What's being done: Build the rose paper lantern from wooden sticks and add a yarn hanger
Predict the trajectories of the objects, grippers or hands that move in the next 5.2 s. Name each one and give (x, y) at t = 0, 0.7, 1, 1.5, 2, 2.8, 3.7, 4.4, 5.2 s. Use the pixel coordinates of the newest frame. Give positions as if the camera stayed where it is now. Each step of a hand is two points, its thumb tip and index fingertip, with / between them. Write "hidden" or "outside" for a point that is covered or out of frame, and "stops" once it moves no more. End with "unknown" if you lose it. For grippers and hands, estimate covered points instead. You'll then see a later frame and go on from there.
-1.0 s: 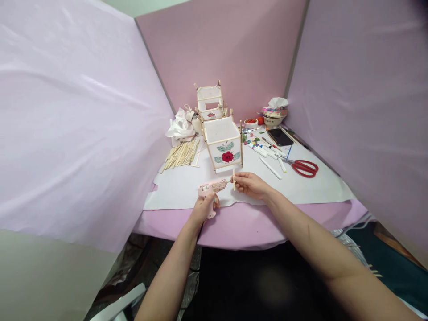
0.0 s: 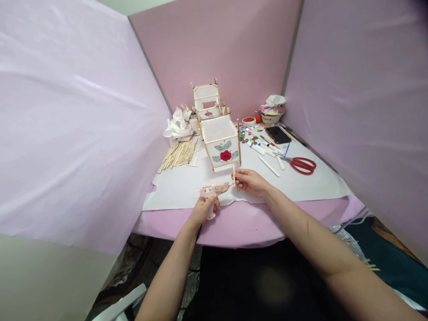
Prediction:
pink hot glue gun: (213, 191) (214, 191) (214, 191) (214, 191) (214, 191) (214, 191) (180, 158) (186, 161) (189, 160)
short wooden stick: (234, 176) (234, 175) (234, 175) (235, 174) (235, 174) (235, 174) (221, 96) (214, 129) (212, 142)
left hand: (216, 194)/(218, 208) (217, 195)/(217, 208) (217, 194)/(218, 208) (217, 195)/(217, 208) (217, 194)/(219, 205) (217, 194)/(221, 200) (182, 156)/(187, 156) (188, 160)/(194, 163) (191, 159)/(196, 163)
right hand: (234, 175)/(233, 178) (234, 175)/(232, 177) (235, 174)/(232, 176) (235, 173)/(233, 176) (235, 172)/(234, 175) (235, 172)/(234, 175) (215, 91)/(219, 97) (204, 126)/(206, 127) (205, 138)/(210, 135)

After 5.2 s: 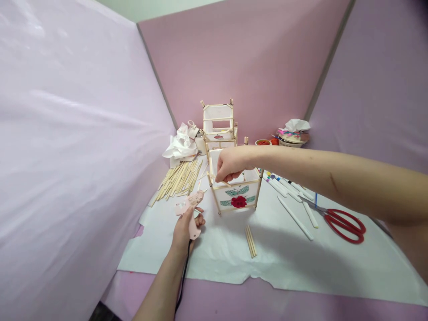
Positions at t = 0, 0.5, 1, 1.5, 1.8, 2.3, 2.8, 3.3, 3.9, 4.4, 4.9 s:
paper lantern with red rose: (236, 187) (236, 187) (236, 187) (236, 187) (236, 187) (236, 187) (236, 187) (236, 187) (236, 187) (233, 183) (230, 179)
left hand: (193, 206)/(200, 210) (194, 206)/(200, 210) (195, 206)/(200, 209) (195, 207)/(199, 205) (194, 207)/(200, 209) (194, 207)/(199, 207) (194, 207)/(199, 205) (196, 206)/(200, 206) (192, 208)/(199, 210) (201, 210)/(205, 202) (195, 197)/(201, 195)
right hand: (217, 184)/(224, 182) (216, 185)/(224, 180) (216, 187)/(223, 180) (218, 184)/(224, 180) (218, 184)/(224, 180) (219, 185)/(224, 180) (218, 185)/(221, 179) (220, 185)/(225, 181) (267, 148)/(262, 151) (260, 213)/(251, 205) (251, 219)/(243, 204)

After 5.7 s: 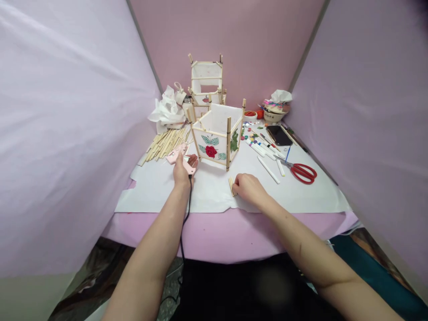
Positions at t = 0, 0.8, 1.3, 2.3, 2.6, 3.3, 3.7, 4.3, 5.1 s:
pink hot glue gun: (180, 157) (202, 171) (210, 175) (210, 175) (210, 175) (210, 176) (216, 180) (217, 181) (213, 178)
short wooden stick: (233, 186) (236, 173) (234, 179) (234, 180) (235, 180) (237, 179) (240, 170) (240, 169) (252, 146)
left hand: (180, 153)/(188, 155) (203, 175)/(211, 180) (211, 176)/(217, 185) (213, 177)/(215, 187) (212, 176)/(216, 187) (213, 176)/(215, 187) (219, 182)/(217, 195) (219, 183)/(218, 195) (216, 179)/(221, 181)
right hand: (238, 185)/(237, 188) (235, 177)/(234, 173) (234, 177)/(232, 179) (234, 179)/(232, 180) (234, 179)/(232, 181) (237, 177)/(234, 178) (240, 171)/(238, 171) (241, 171)/(238, 170) (254, 146)/(251, 149)

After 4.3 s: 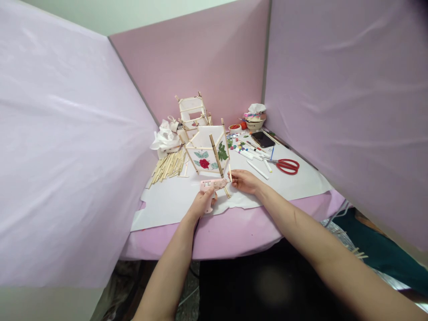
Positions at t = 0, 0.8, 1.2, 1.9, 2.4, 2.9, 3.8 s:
short wooden stick: (230, 173) (232, 153) (208, 134) (209, 146) (208, 146) (208, 147) (208, 151)
left hand: (213, 187)/(216, 198) (210, 184)/(216, 187) (207, 185)/(215, 188) (208, 186)/(215, 191) (208, 184)/(215, 191) (208, 186)/(215, 194) (208, 188)/(214, 196)
right hand: (230, 174)/(228, 174) (231, 152)/(231, 155) (210, 132)/(212, 133) (211, 139)/(209, 143) stops

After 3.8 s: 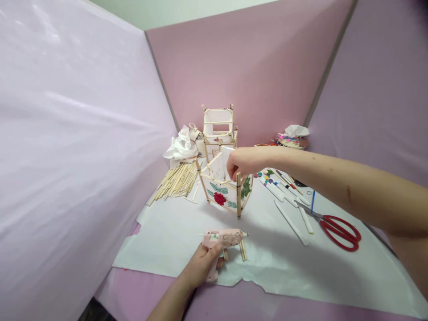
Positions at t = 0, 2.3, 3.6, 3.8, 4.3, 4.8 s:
pink hot glue gun: (221, 240) (172, 229) (157, 240) stops
paper lantern with red rose: (225, 185) (225, 179) (240, 175) (238, 176) stops
short wooden stick: (229, 181) (251, 169) stops
left hand: (220, 244)/(226, 253) (172, 226)/(184, 220) (186, 226)/(171, 215) (225, 208)/(218, 195) (222, 208)/(224, 197) (221, 212)/(223, 202)
right hand: (237, 178)/(235, 181) (242, 207)/(239, 192) (260, 203)/(254, 195) (259, 202)/(255, 193) (259, 203)/(253, 195) (257, 205)/(253, 196)

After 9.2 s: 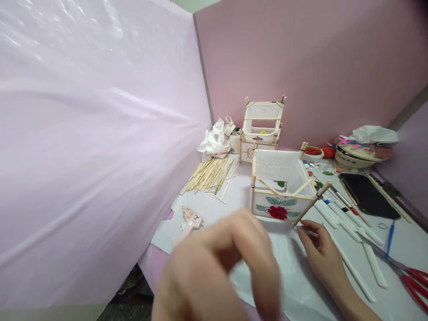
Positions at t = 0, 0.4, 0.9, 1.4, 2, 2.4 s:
long wooden stick: hidden hidden hidden (195, 179) (185, 184) (276, 139)
left hand: (234, 256)/(264, 227) (200, 178)/(196, 177) unknown
right hand: (299, 230)/(302, 223) (300, 231)/(301, 223) (301, 231)/(301, 224) (301, 232)/(300, 224) (324, 228)/(322, 219) (367, 141)/(351, 134)

